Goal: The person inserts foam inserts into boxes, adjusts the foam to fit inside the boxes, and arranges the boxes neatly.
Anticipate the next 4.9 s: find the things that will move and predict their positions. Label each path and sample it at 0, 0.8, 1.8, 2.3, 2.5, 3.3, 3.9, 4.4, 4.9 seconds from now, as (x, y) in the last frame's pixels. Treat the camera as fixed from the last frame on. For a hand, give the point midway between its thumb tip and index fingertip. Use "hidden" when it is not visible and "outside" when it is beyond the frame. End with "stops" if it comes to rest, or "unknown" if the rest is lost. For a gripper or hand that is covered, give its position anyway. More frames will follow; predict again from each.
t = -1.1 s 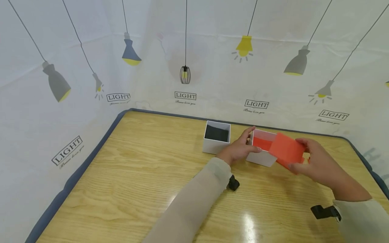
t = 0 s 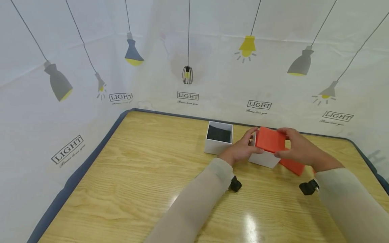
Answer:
red square foam sheet: (271, 140) (270, 141) (268, 142) (268, 142) (268, 142) (266, 142) (262, 140) (259, 144) hidden
right hand: (271, 140) (272, 142) (265, 154) (264, 155) (263, 155) (260, 156) (257, 152) (254, 151) (254, 151)

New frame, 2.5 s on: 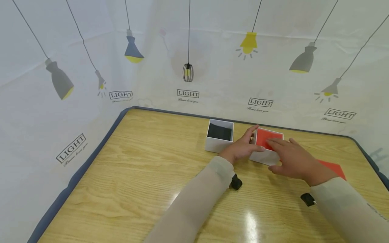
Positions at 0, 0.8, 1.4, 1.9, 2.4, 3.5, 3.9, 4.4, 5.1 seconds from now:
red square foam sheet: (269, 140) (267, 140) (263, 139) (260, 142) hidden (268, 144) stops
right hand: (264, 153) (261, 154) (258, 151) (255, 149) (254, 150) (305, 146) (324, 152) (338, 158) (330, 166)

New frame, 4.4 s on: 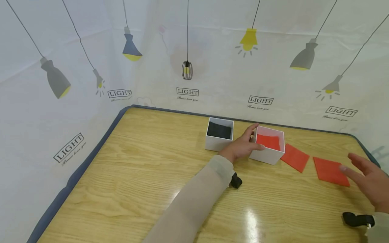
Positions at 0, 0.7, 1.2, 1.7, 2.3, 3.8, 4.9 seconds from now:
right hand: (340, 157) (332, 165) (328, 167) stops

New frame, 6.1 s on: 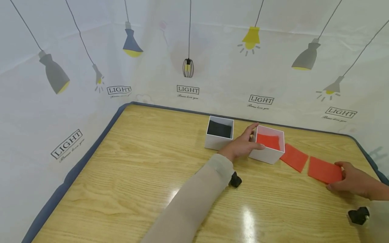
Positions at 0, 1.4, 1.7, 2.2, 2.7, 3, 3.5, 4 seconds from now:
red square foam sheet: (325, 171) (320, 152) (314, 149) (300, 144) (284, 138) (277, 137) (272, 136) (270, 136)
right hand: (325, 171) (319, 153) (312, 151) (297, 145) (283, 139) (276, 138) (272, 138) (271, 137)

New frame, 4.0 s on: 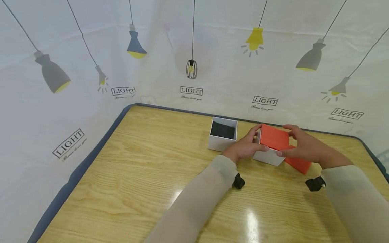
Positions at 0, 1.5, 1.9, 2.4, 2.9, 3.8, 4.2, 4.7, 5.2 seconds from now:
right hand: (275, 139) (269, 151) (266, 149) (265, 152) (266, 148) (264, 152) (265, 154) stops

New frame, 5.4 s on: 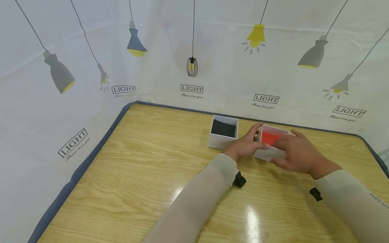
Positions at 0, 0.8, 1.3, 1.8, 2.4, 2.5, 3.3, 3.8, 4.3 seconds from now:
right hand: (269, 154) (271, 155) (283, 141) (299, 139) (306, 146) (306, 147) (303, 160) stops

